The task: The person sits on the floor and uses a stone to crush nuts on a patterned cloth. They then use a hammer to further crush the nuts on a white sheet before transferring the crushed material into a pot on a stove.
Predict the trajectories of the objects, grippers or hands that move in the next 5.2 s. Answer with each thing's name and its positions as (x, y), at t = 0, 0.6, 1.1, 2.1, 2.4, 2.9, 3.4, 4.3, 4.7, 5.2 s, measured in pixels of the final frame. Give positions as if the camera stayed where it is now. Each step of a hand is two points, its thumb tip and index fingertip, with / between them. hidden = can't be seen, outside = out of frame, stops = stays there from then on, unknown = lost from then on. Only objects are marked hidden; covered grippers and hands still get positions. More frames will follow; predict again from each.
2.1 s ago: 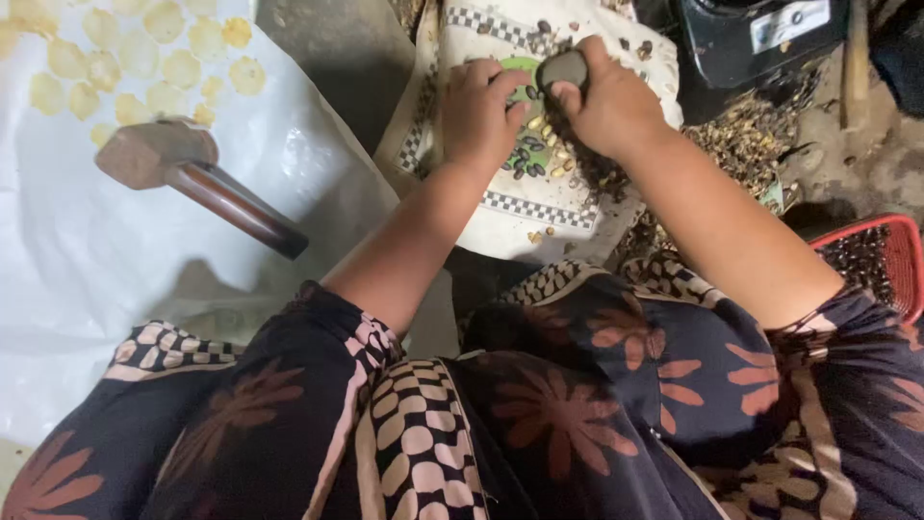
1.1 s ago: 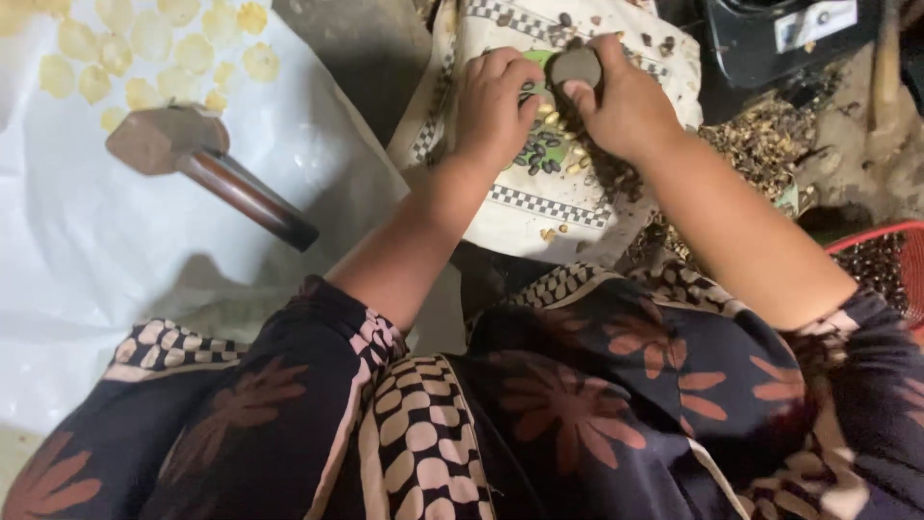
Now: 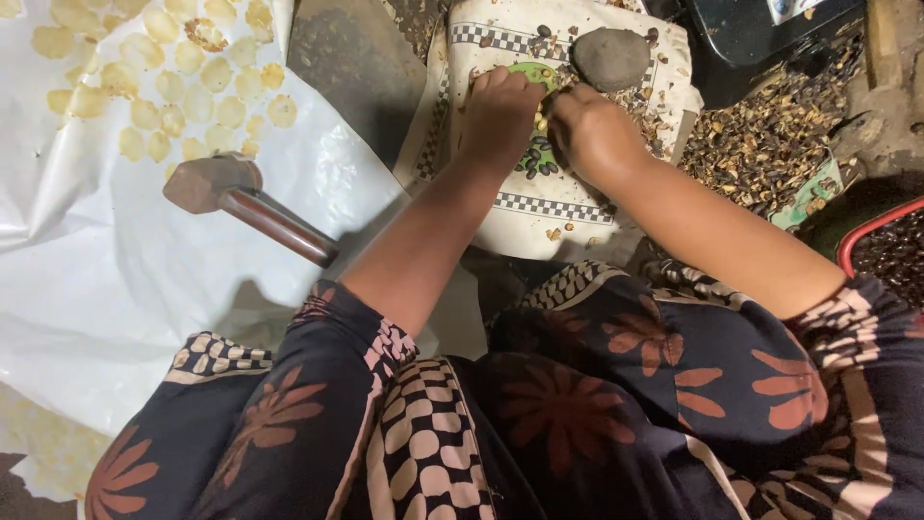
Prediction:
left hand: (530, 101)/(533, 97) (503, 109)/(522, 113) (561, 163)/(577, 158) (522, 131)/(541, 139) (566, 137)/(566, 139) (582, 171)/(582, 156) (516, 103)/(527, 125) (528, 103)/(531, 118) (525, 108)/(530, 129) (523, 97)/(538, 102)
right hand: (561, 128)/(550, 116) (623, 167)/(618, 175) (656, 168)/(637, 163) (584, 150)/(582, 151) (605, 145)/(608, 136) (581, 147)/(583, 176) (592, 112)/(582, 110) (586, 142)/(594, 141) (582, 131)/(582, 132) (576, 159)/(577, 141)

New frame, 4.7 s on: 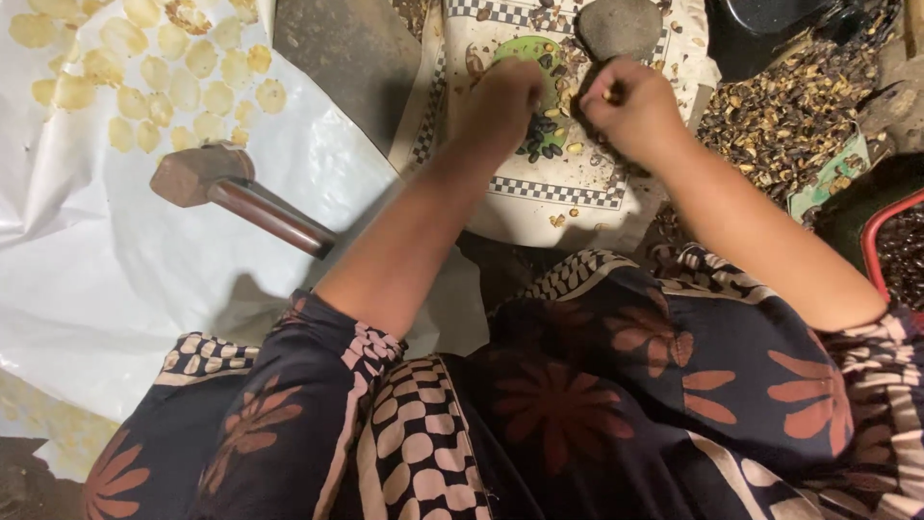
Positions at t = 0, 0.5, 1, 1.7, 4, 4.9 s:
square-headed metal hammer: (232, 195) (232, 195) (232, 195) (232, 195) (232, 193) (98, 178)
handful of pale shelled nuts: hidden hidden (479, 131) (456, 111) (111, 137) (145, 223)
left hand: (529, 84)/(535, 107) (527, 72)/(544, 77) (491, 88)/(495, 106) (455, 78)/(464, 78) (117, 146)/(130, 157) (148, 223)/(134, 224)
right hand: (591, 108)/(591, 110) (584, 139)/(585, 119) (563, 118)/(552, 112) (541, 108)/(527, 83) (216, 228)/(236, 180) (74, 214)/(93, 200)

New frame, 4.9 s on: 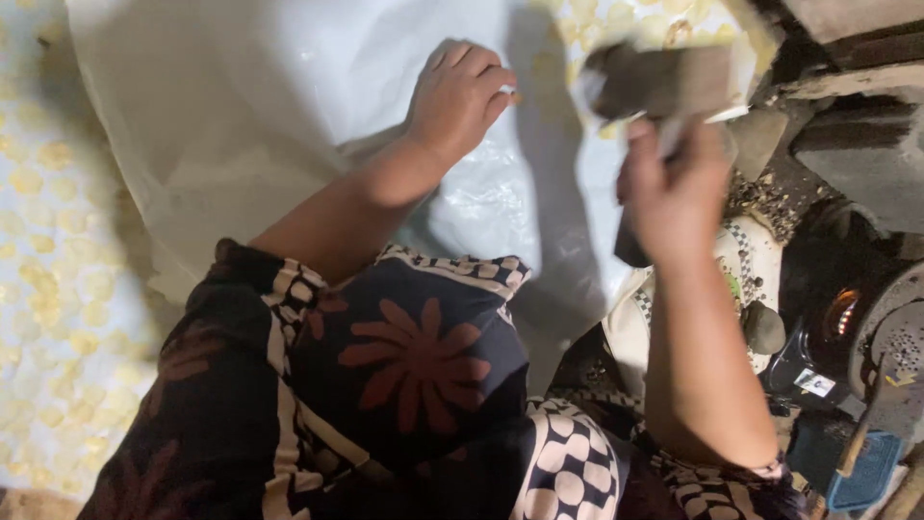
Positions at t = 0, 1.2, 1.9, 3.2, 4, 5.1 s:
square-headed metal hammer: (661, 123) (746, 19) (541, 60) (530, 65) (520, 84) (509, 41)
handful of pale shelled nuts: (510, 95) hidden (469, 76) hidden hidden hidden
left hand: (507, 96)/(509, 89) (514, 39)/(508, 31) (466, 76)/(465, 63) (470, 104)/(455, 96) (439, 100)/(421, 88) (425, 85)/(418, 66)
right hand: (642, 127)/(661, 141) outside (530, 55)/(561, 43) (516, 71)/(534, 81) (502, 98)/(525, 94) (488, 57)/(521, 39)

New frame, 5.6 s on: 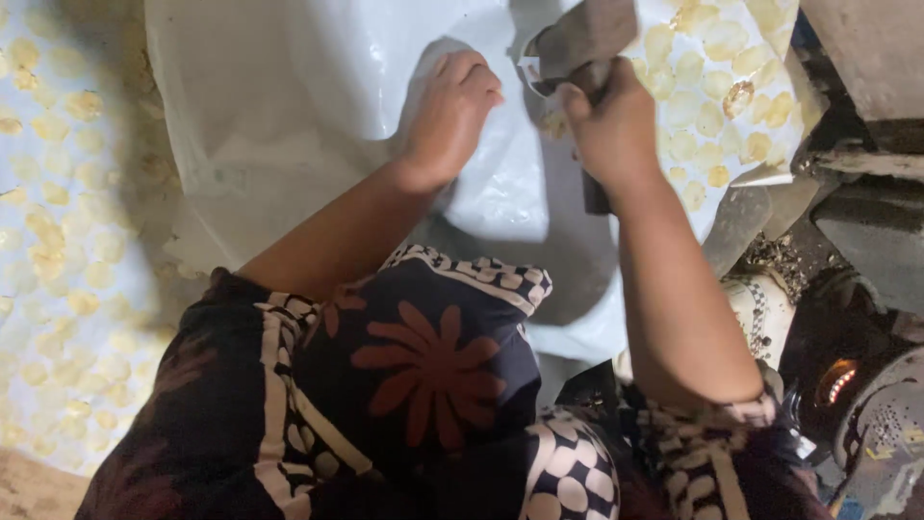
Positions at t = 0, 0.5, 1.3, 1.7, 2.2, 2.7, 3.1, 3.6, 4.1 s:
square-headed metal hammer: (586, 79) (554, 98) (602, 237) (678, 299) (705, 306) (735, 263) (814, 262) outside (685, 240)
left hand: (507, 91)/(498, 92) (476, 96)/(484, 91) (486, 116)/(488, 114) (644, 213)/(650, 212) (649, 219)/(675, 222) (678, 212)/(698, 211) (629, 214)/(648, 207) (654, 217)/(675, 216) (658, 217)/(680, 191)
right hand: (574, 84)/(598, 77) (547, 122)/(584, 107) (584, 247)/(613, 242) (654, 297)/(685, 298) (693, 299)/(694, 298) (724, 279)/(738, 285) (772, 263)/(799, 257) (890, 306)/(910, 331) (664, 250)/(707, 244)

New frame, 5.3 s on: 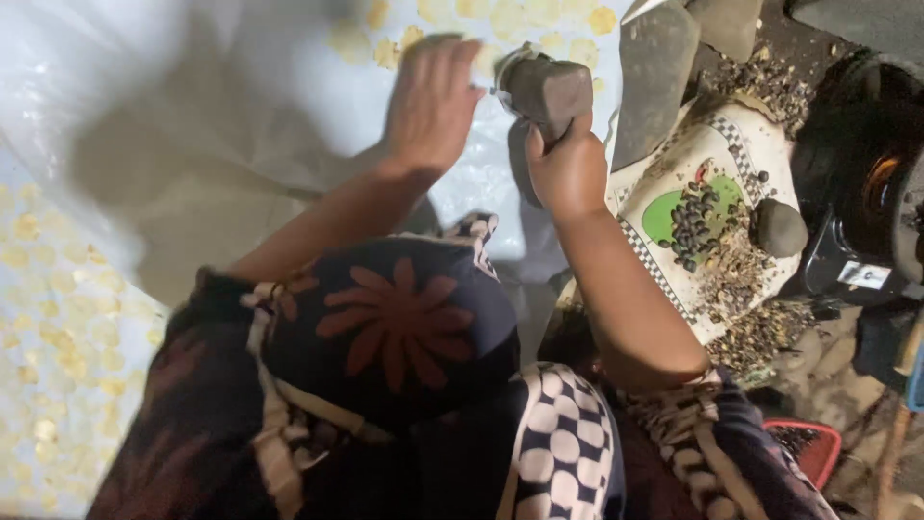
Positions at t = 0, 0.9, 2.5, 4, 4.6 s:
square-headed metal hammer: (550, 108) (599, 61) (535, 112) stops
left hand: (485, 93)/(481, 47) (452, 98)/(451, 76) outside (766, 203)/(774, 199) (709, 176)/(760, 178)
right hand: (537, 129)/(572, 120) (574, 76)/(600, 63) (592, 175)/(598, 177) (776, 283)/(769, 280) (740, 295)/(746, 298)

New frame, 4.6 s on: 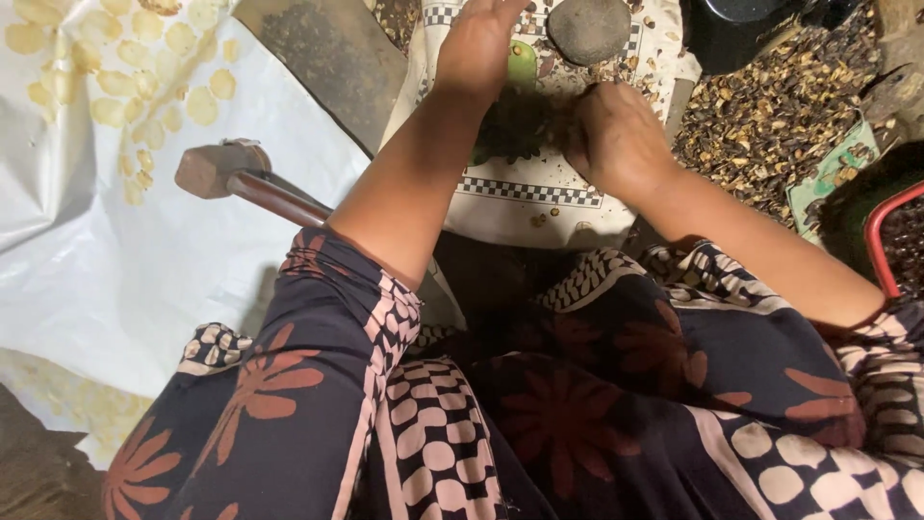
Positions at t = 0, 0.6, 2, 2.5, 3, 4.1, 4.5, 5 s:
square-headed metal hammer: (248, 183) (248, 183) (248, 183) (276, 151) (202, 72) (233, 182) (241, 182) (241, 182)
left hand: (478, 46)/outside (501, 93)/(520, 78) unknown
right hand: (575, 133)/(582, 132) (542, 119)/(549, 132) (237, 234)/(260, 201) (277, 173)/(294, 154) (192, 90)/(199, 52) (197, 162)/(237, 161) (255, 96)/(236, 92) outside

